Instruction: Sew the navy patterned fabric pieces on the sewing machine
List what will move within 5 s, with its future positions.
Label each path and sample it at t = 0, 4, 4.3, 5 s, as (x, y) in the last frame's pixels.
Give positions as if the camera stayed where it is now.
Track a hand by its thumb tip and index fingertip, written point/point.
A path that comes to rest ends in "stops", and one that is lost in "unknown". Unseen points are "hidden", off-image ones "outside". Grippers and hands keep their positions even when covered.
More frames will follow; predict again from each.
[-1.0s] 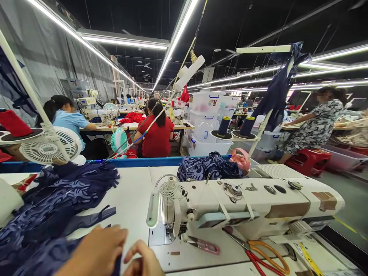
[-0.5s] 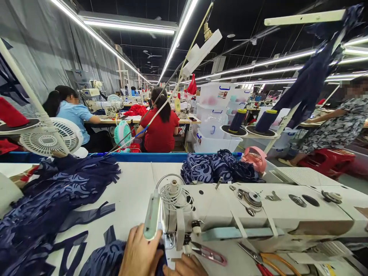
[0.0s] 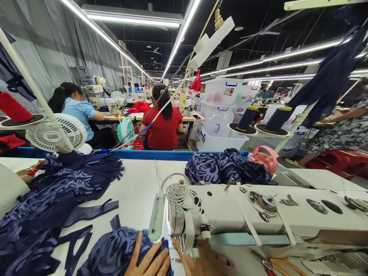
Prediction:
navy patterned fabric piece: (120, 251) (126, 240) (127, 241) (128, 232)
left hand: (162, 262)/(169, 258) (169, 253)/(172, 246) (167, 258)/(172, 252) (165, 252)/(171, 243)

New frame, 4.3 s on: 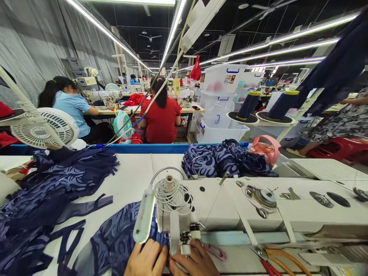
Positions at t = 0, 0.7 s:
navy patterned fabric piece: (118, 238) (121, 228)
left hand: (159, 253)/(166, 247) (159, 246)/(165, 237)

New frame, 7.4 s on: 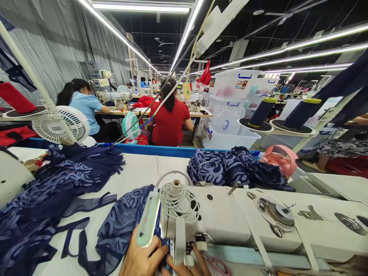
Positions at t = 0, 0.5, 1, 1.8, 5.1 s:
navy patterned fabric piece: (122, 224) (122, 226) (123, 225) (120, 232) (154, 261)
left hand: (161, 253)/(168, 249) (158, 254)/(164, 251) (156, 250)/(163, 249) (158, 263)/(167, 252) (163, 250)/(168, 218)

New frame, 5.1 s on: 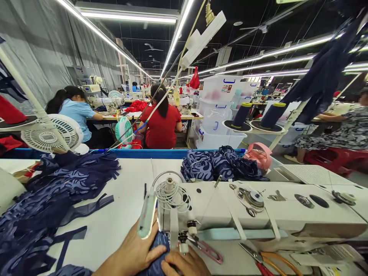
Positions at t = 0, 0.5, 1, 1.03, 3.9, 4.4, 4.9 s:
navy patterned fabric piece: (154, 257) (146, 253) (144, 258) (143, 258) (127, 222) stops
left hand: (162, 246)/(165, 216) (154, 253)/(163, 239) (151, 243)/(160, 231) (151, 242)/(160, 231) (162, 267)/(165, 249) (164, 262)/(163, 240) (160, 257)/(163, 234)

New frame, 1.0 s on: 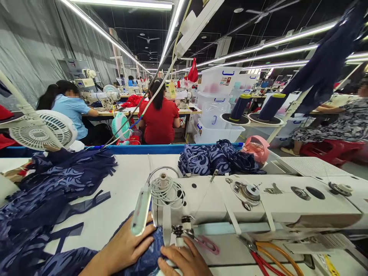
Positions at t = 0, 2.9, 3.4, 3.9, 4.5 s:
navy patterned fabric piece: (141, 251) (124, 218) stops
left hand: (148, 236)/(157, 225) (159, 259)/(162, 242) (161, 254)/(161, 234) (157, 250)/(160, 228) (148, 265)/(153, 240)

